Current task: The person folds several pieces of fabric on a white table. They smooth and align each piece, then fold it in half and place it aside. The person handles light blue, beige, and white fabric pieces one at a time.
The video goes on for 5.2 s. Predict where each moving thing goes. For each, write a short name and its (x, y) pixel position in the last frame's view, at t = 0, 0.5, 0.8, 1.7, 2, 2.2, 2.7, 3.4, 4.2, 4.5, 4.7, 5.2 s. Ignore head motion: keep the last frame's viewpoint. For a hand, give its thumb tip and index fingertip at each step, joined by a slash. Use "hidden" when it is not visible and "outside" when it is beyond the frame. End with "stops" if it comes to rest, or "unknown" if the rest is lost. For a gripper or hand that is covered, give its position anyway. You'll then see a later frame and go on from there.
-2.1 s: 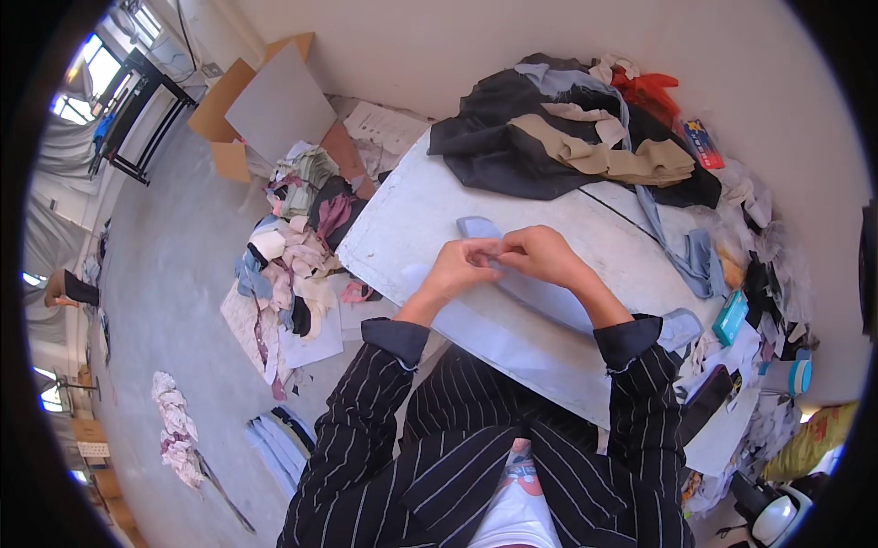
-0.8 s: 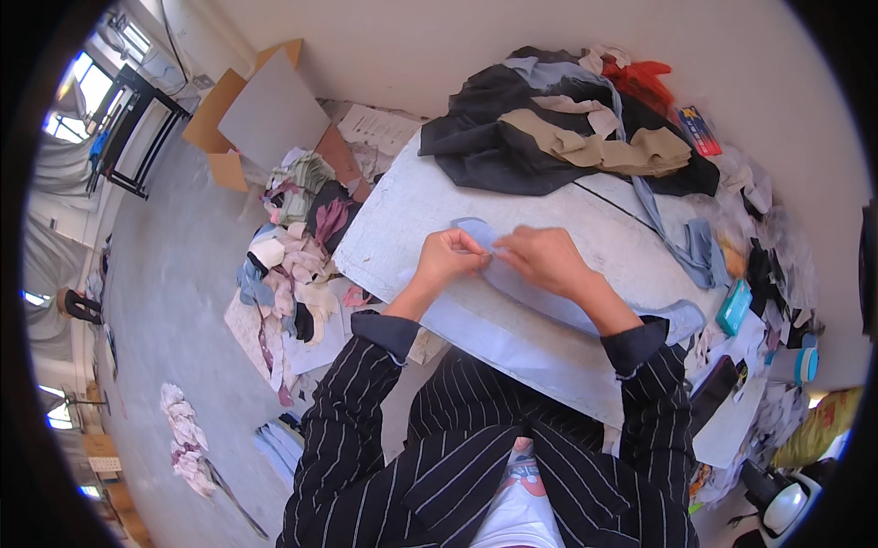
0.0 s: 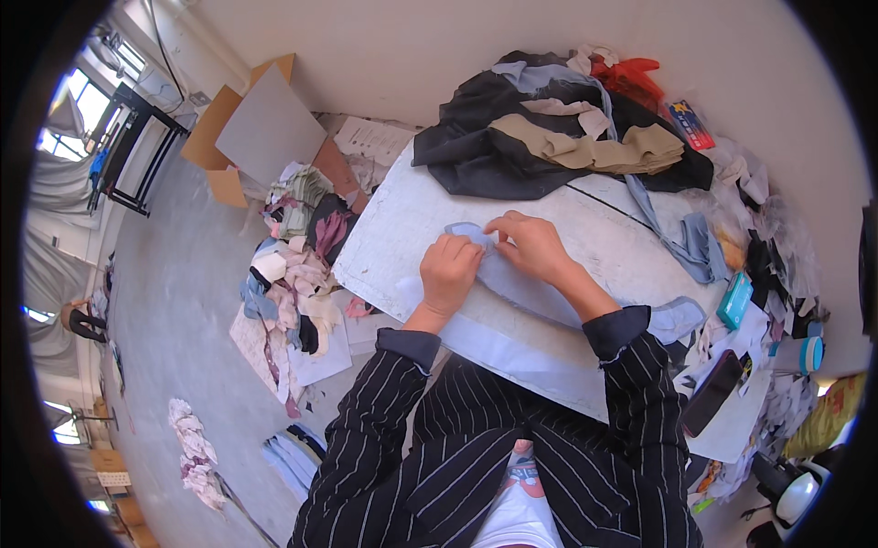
light blue curved fabric bundle: (551, 303) (551, 303) (551, 303) (555, 300) (576, 308) (577, 309) (587, 305) stops
thin white tying thread: hidden hidden hidden hidden hidden hidden hidden hidden (656, 229) (637, 260) (636, 257) (612, 232)
left hand: (478, 254)/(477, 251) (476, 255)/(473, 252) (468, 273)/(462, 273) (464, 253)/(472, 226) (490, 258)/(497, 226) (500, 268)/(510, 239) (495, 261)/(505, 234) (489, 261)/(501, 229) (647, 234)/(647, 232) (614, 251)/(602, 263) (587, 241)/(574, 250) (583, 237)/(582, 229)
right hand: (497, 248)/(491, 243) (495, 241)/(493, 239) (506, 238)/(506, 239) (550, 307)/(541, 283) (632, 334)/(643, 302) (643, 340)/(659, 305) (632, 338)/(651, 303) (670, 217)/(672, 205) (661, 222)/(662, 217) (665, 268)/(658, 285) (680, 268)/(675, 293) (636, 243)/(639, 248)

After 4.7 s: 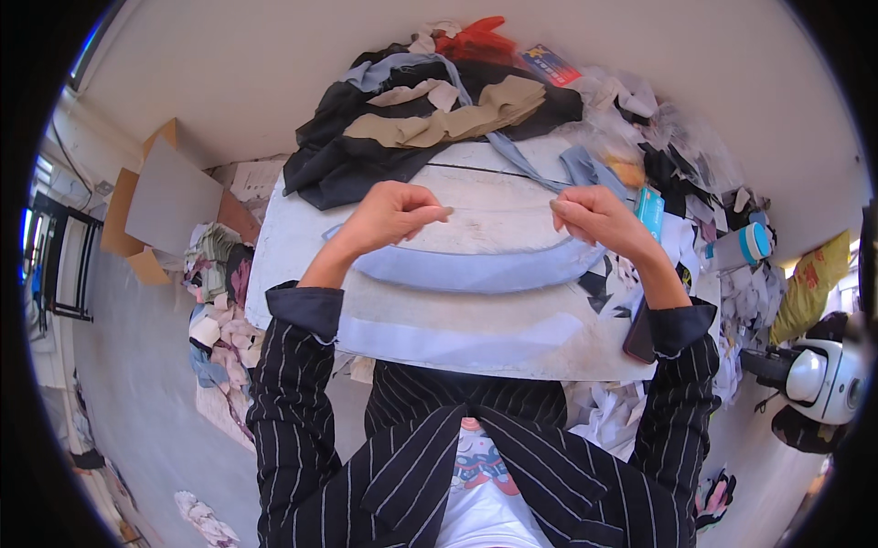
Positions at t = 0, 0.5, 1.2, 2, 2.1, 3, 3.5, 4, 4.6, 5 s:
thin white tying thread: (501, 210) (481, 193) (558, 210) hidden hidden hidden (508, 239) (496, 236) (486, 268) (492, 254)
left hand: (445, 211)/(438, 224) (450, 209)/(447, 201) (586, 266)/(576, 238) (485, 164)/(470, 170) (487, 172)/(469, 182) (475, 198)/(477, 200) (499, 245)/(500, 250) (499, 253)/(502, 263) (488, 254)/(488, 251) (496, 252)/(493, 254)
right hand: (552, 204)/(558, 230) (512, 195)/(518, 200) (538, 195)/(539, 196) (544, 284)/(546, 273) (543, 283)/(545, 274) (509, 317)/(520, 320) (511, 242)/(527, 250) (499, 234)/(506, 238) (495, 288)/(496, 287) (509, 254)/(512, 238)

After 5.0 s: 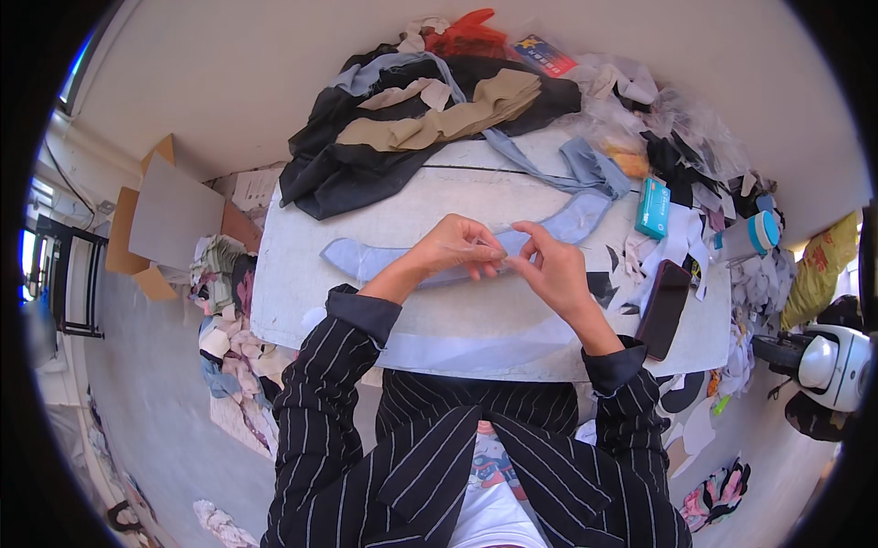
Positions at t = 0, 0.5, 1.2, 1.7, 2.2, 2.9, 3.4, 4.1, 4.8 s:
thin white tying thread: (497, 256) (487, 264) (500, 256) (510, 265) (511, 275) (514, 266) (509, 265) (503, 257) (501, 256)
left hand: (501, 254)/(498, 256) (492, 258)/(494, 252) (484, 255)/(489, 252) (510, 244)/(500, 256) (508, 268)/(506, 265) (503, 269)/(504, 265) (496, 266)/(504, 260) (498, 260)/(495, 257) (473, 269)/(475, 261)
right hand: (515, 255)/(517, 239) (508, 268)/(509, 268) (526, 266)/(526, 266) (527, 286)/(530, 287) (520, 289)/(526, 296) (522, 273)/(522, 267) (518, 272)/(517, 266) (516, 260)/(513, 250) (537, 261)/(539, 248)

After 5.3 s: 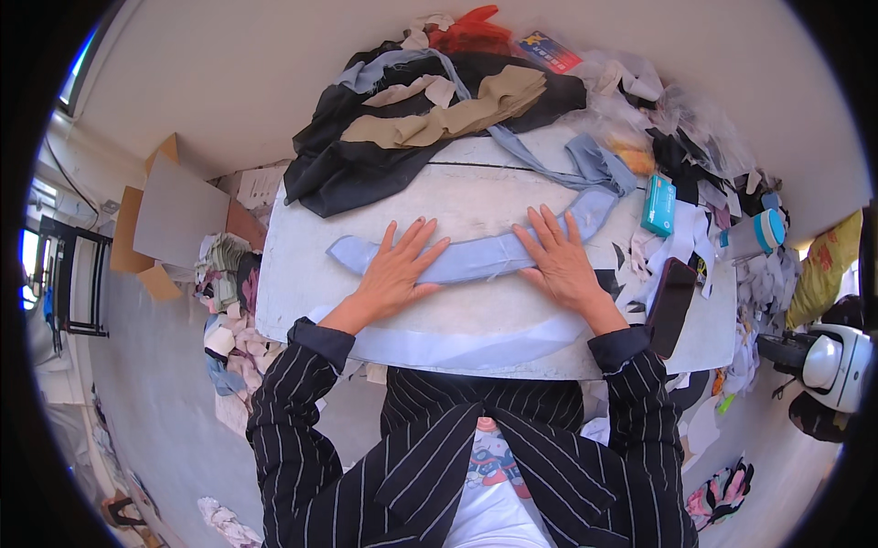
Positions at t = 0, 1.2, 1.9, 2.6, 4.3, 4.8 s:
light blue curved fabric bundle: (477, 258) (474, 270) (317, 364) (308, 531) (356, 515) (356, 515)
left hand: (439, 287)/(444, 239) (373, 292)/(372, 262) (276, 461)/(250, 453) outside outside outside
right hand: (525, 271)/(518, 227) (599, 234)/(595, 207) (446, 197)/(412, 178) (249, 464)/(242, 461) (324, 504)/(322, 504) (379, 460)/(378, 457)

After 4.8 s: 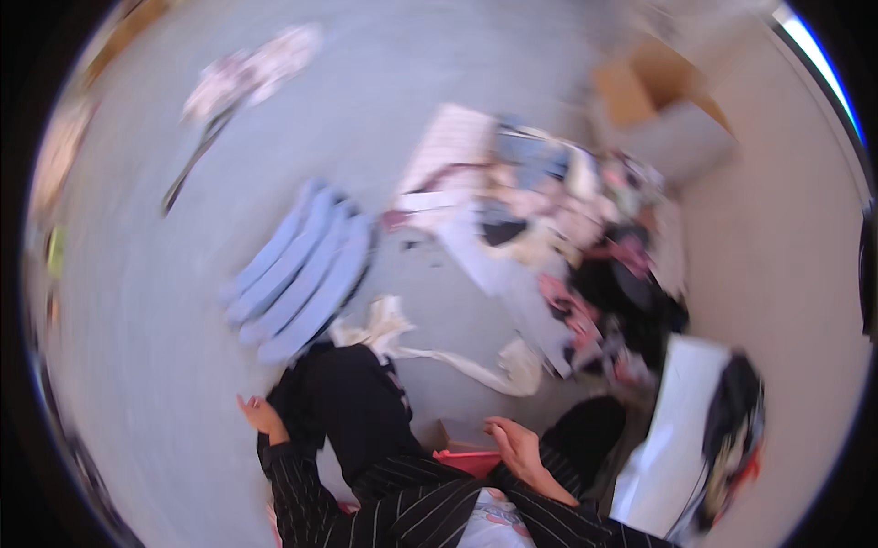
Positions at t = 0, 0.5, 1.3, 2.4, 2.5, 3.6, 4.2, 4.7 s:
white fabric strip: (645, 479) (645, 479) (621, 507) (657, 531) stops
stack of beige fabric strips: (727, 463) (727, 463) (727, 463) (727, 463) (727, 463) (745, 478) (711, 525) (667, 503)
left hand: (254, 395)/(235, 389) (565, 335)/(580, 320) (651, 405)/(655, 399) (707, 469)/(720, 469) (704, 466)/(717, 465) (744, 466)/(754, 450) (701, 520)/(698, 513) (688, 454)/(686, 445)
right hand: (493, 429)/(488, 421) (552, 510)/(549, 497) outside/(602, 547) (692, 521)/(690, 517) (696, 517)/(693, 513) (759, 499)/(761, 496) outside outside

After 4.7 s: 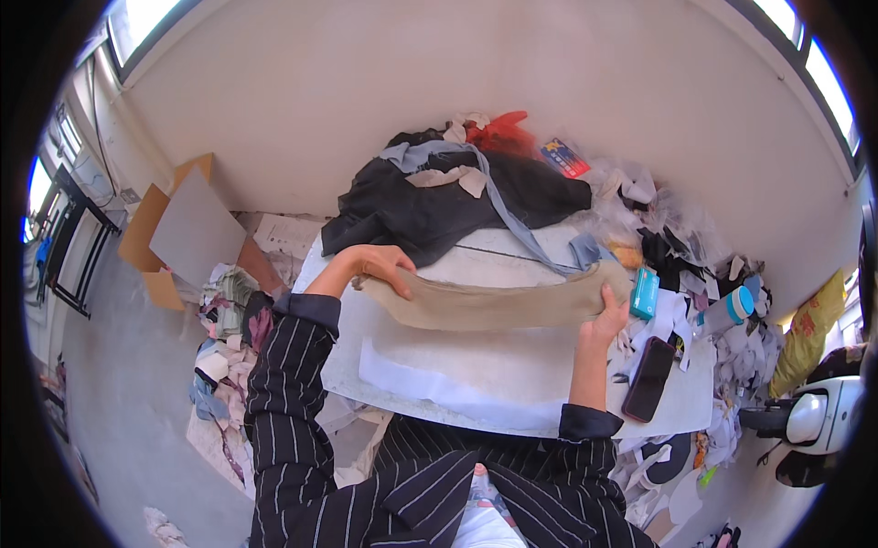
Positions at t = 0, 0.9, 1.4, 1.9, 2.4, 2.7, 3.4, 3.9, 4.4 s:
stack of beige fabric strips: (494, 307) (520, 279) stops
single beige fabric strip: hidden hidden hidden (513, 275) (472, 287) (473, 341) (484, 350) (496, 349) (496, 349)
small black fabric scrap: (590, 357) (590, 357) (590, 357) (590, 357) (590, 357) (590, 357) (612, 347) (625, 340) (624, 340)
left hand: (410, 302)/(412, 292) (422, 239)/(419, 219) (390, 244)/(390, 237) (406, 259)/(416, 272) (406, 254)/(416, 251) (369, 289)/(379, 288) (420, 371)/(428, 342) (421, 379)/(428, 349) (415, 371)/(421, 344)
right hand: (604, 283)/(621, 274) (620, 280)/(641, 265) (459, 260)/(461, 255) (444, 248)/(443, 248) (493, 282)/(493, 277) (591, 345)/(596, 338) (570, 378)/(567, 348) (604, 380)/(614, 353) (603, 365)/(619, 338)

